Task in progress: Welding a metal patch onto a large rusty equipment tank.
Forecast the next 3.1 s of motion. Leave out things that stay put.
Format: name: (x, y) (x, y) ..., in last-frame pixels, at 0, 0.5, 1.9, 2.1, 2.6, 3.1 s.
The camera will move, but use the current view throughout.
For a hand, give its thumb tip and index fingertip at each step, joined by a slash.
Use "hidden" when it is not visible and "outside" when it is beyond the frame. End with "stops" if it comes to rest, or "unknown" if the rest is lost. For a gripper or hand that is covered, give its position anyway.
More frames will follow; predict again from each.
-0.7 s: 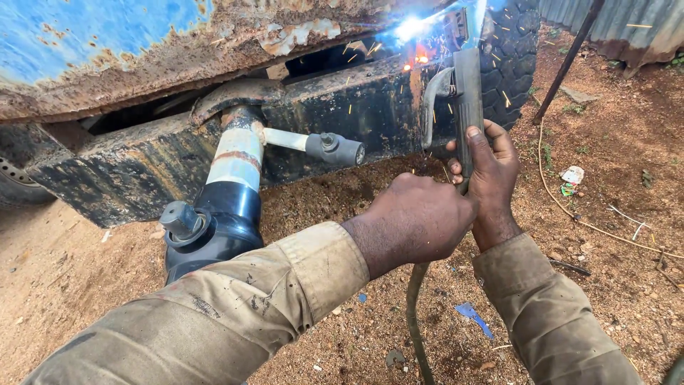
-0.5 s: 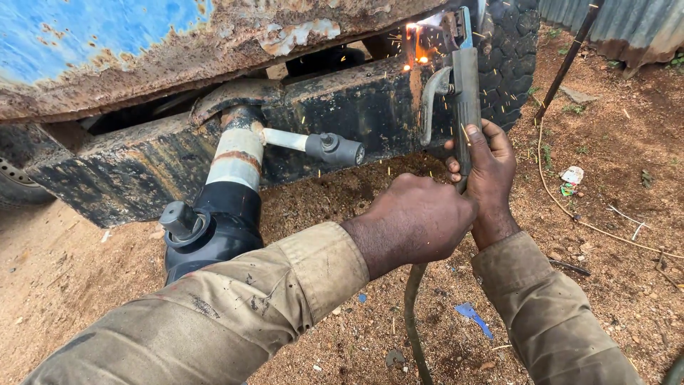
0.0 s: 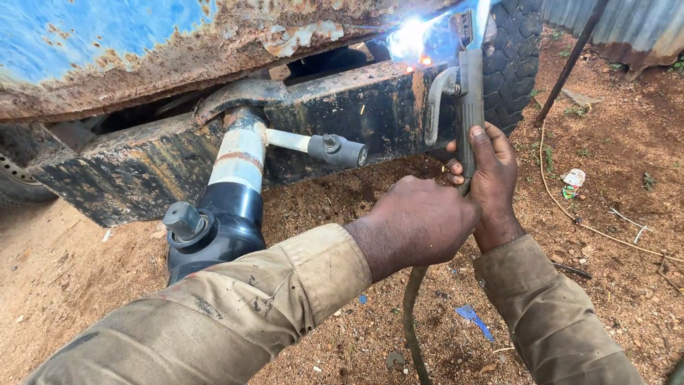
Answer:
welding electrode holder with cable: (470, 98) (468, 99) (465, 92) (462, 91) (460, 91) (455, 89)
left hand: (449, 230)/(443, 231) (449, 228)/(446, 229) (448, 233)/(450, 228) (449, 233)/(450, 227) (467, 242)/(451, 242) (476, 256)/(461, 263)
right hand: (477, 129)/(475, 123) (479, 125)/(470, 124) (477, 116)/(469, 118) (476, 115)/(468, 117) (473, 115)/(462, 115) (472, 112)/(455, 115)

